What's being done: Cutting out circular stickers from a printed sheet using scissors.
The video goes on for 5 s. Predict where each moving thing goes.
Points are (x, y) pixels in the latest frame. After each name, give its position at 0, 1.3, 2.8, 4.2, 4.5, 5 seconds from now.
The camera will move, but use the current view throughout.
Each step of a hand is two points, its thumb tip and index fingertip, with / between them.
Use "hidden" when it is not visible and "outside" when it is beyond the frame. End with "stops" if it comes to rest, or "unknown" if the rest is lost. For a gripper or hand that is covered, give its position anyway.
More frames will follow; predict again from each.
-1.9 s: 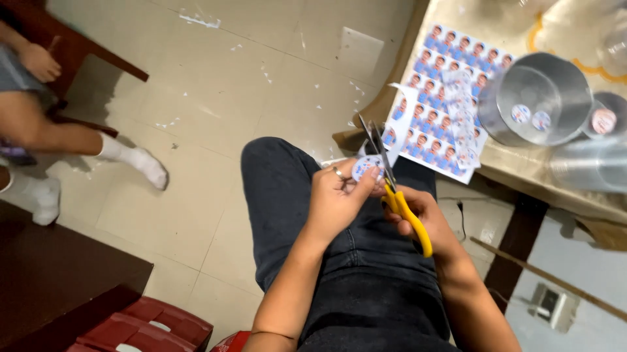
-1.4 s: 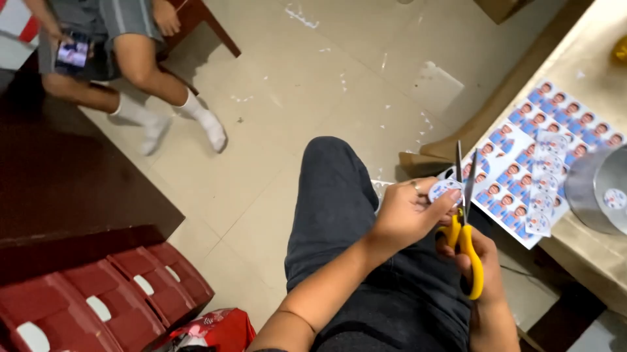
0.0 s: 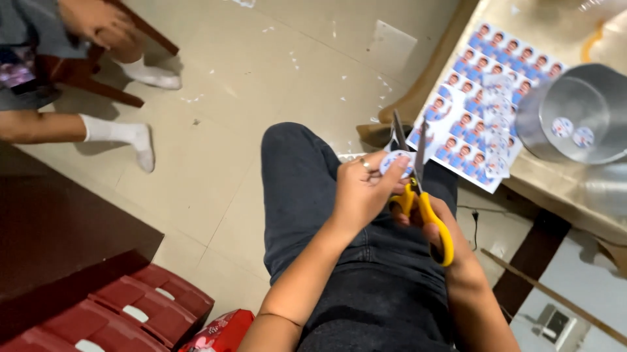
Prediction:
yellow-handled scissors: (414, 186) (412, 183) (415, 188) (419, 192) (421, 196) (467, 180)
round printed sticker: (397, 163) (395, 164) (395, 169) (394, 177) (393, 178) (437, 160)
sticker strip with round cutouts: (438, 129) (433, 128) (440, 147) (427, 173) (430, 175) (482, 156)
left hand: (403, 159)/(407, 158) (404, 160)/(405, 162) (404, 166)/(404, 172) (403, 176)/(407, 182) (403, 179)/(406, 184) (449, 160)/(451, 164)
right hand: (439, 230)/(395, 202) (430, 234)/(388, 191) (428, 238)/(396, 198) (429, 243)/(404, 205) (434, 245)/(405, 203) (462, 221)/(445, 189)

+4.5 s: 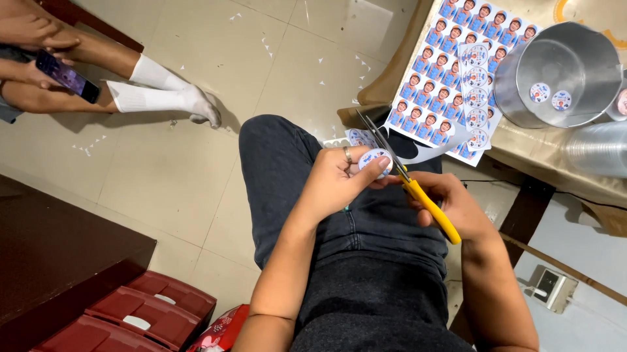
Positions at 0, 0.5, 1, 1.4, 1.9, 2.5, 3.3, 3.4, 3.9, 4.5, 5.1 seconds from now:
yellow-handled scissors: (406, 177) (442, 157) (474, 125) (463, 124) (463, 121) (442, 117) stops
round printed sticker: (375, 162) (426, 136) (478, 84) (468, 82) (461, 83) (454, 108) (443, 148) (459, 144) (502, 140) (573, 90) (573, 90)
sticker strip with round cutouts: (411, 154) (451, 132) (456, 103) (447, 103) (442, 103) (422, 106) stops
left hand: (384, 162)/(389, 167) (430, 137)/(433, 141) (474, 91)/(458, 105) (466, 90)/(448, 104) (459, 90)/(446, 106) (427, 101)/(416, 120) (418, 122)/(413, 149) (414, 115)/(409, 143) (372, 163)/(371, 180) (360, 163)/(363, 166) (358, 165)/(360, 169)
right hand: (423, 226)/(392, 186) (449, 198)/(431, 167) (485, 144)/(474, 129) (474, 143)/(463, 132) (470, 135)/(461, 133) (454, 140)/(469, 121) (452, 149)/(438, 149) (468, 147)/(455, 146) (511, 145)/(506, 142) (550, 127)/(549, 132) (469, 147)/(480, 154)

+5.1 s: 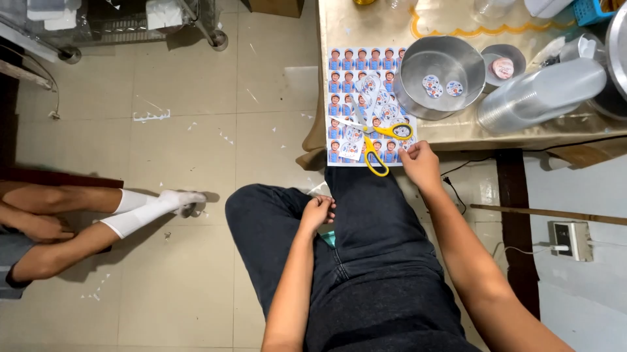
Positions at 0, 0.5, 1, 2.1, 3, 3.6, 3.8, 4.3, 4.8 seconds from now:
left hand: (329, 198)/(333, 201) (327, 195)/(331, 204) (327, 199)/(332, 203) (327, 209)/(327, 205) (324, 256)/(330, 250) (312, 305)/(329, 280) (310, 300)/(322, 277) (325, 251)/(330, 239) (327, 250)/(327, 243)
right hand: (400, 150)/(412, 152) (400, 152)/(408, 152) (399, 158)/(412, 155) (362, 160)/(379, 139) (364, 214)/(365, 204) (354, 283)/(345, 271) (352, 279)/(345, 267) (388, 212)/(381, 211) (372, 168)/(375, 149)

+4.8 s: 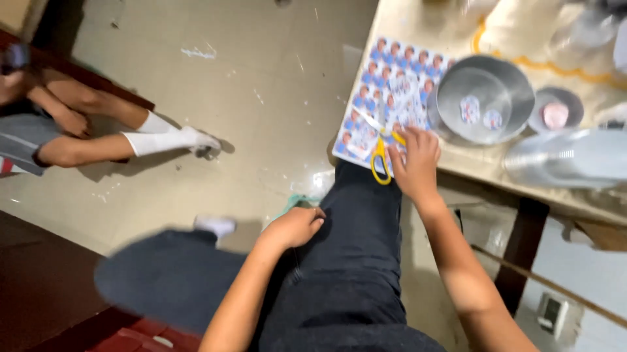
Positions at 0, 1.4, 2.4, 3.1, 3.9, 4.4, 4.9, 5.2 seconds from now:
yellow-handled scissors: (383, 134) (383, 134) (383, 134) (383, 134) (383, 134) (383, 134) (391, 133) (396, 130)
sticker strip with round cutouts: (372, 125) (372, 125) (372, 125) (372, 125) (372, 125) (372, 125) (372, 125) (386, 121)
left hand: (322, 221)/(323, 215) (275, 229)/(280, 251) (203, 228)/(217, 229) (407, 237)/(409, 227) (390, 244)/(394, 240) (369, 201)/(369, 194) (377, 153)/(367, 134) (375, 155)/(370, 134)
right hand: (391, 150)/(400, 131) (383, 184)/(382, 203) (379, 182)/(377, 204) (399, 149)/(411, 131) (362, 184)/(366, 160) (390, 156)/(406, 129) (399, 155)/(407, 135) (405, 155)/(411, 134)

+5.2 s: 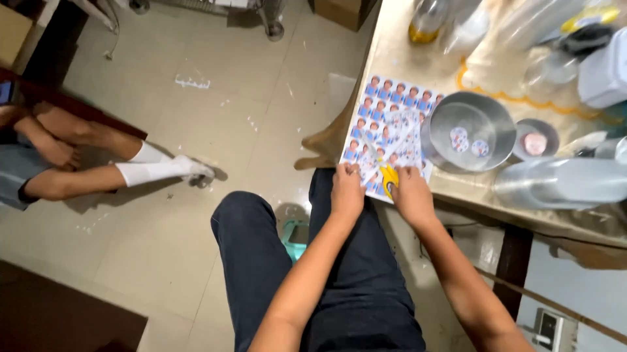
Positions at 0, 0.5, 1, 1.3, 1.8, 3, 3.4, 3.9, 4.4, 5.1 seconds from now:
yellow-handled scissors: (383, 164) (397, 176) (410, 239) (431, 218) (431, 183) (410, 218) (411, 223) (398, 229) (375, 256) (378, 242)
sticker strip with round cutouts: (372, 156) (376, 160) (379, 172) (402, 184) (400, 204) (375, 225) (354, 225) (325, 198) (299, 194) (298, 206)
left hand: (363, 188)/(358, 168) (343, 178)/(354, 164) (355, 195)/(358, 174) (369, 213)/(371, 197) (366, 227)/(374, 210) (381, 230)/(381, 213) (350, 214)/(348, 202) (328, 193)/(324, 172) (319, 197)/(309, 174) (329, 213)/(305, 172)
right hand: (392, 189)/(398, 169) (398, 205)/(410, 188) (394, 265)/(410, 246) (407, 239)/(425, 227) (415, 206)/(443, 190) (383, 230)/(399, 212) (384, 232)/(402, 213) (384, 243)/(394, 217) (368, 271)/(373, 248) (366, 264)/(372, 238)

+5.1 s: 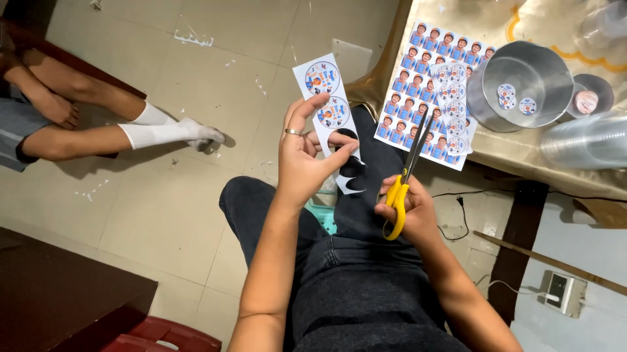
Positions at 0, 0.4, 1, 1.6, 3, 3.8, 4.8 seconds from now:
yellow-handled scissors: (404, 179) (404, 181) (373, 194) (377, 188) (372, 204) (388, 200) (405, 160)
sticker strip with round cutouts: (332, 122) (349, 125) (343, 140) (335, 137) (339, 149) (356, 157) (365, 118)
left hand: (351, 147)/(327, 98) (361, 156)/(348, 110) (339, 144)/(334, 119) (330, 143)/(322, 120) (338, 156)/(329, 131) (351, 158)/(349, 132) (364, 128)/(358, 102)
right hand: (377, 210)/(385, 184) (380, 210)/(387, 183) (364, 230)/(366, 199) (370, 223)/(372, 192) (367, 235)/(364, 213) (380, 224)/(379, 204) (419, 188)/(384, 172)

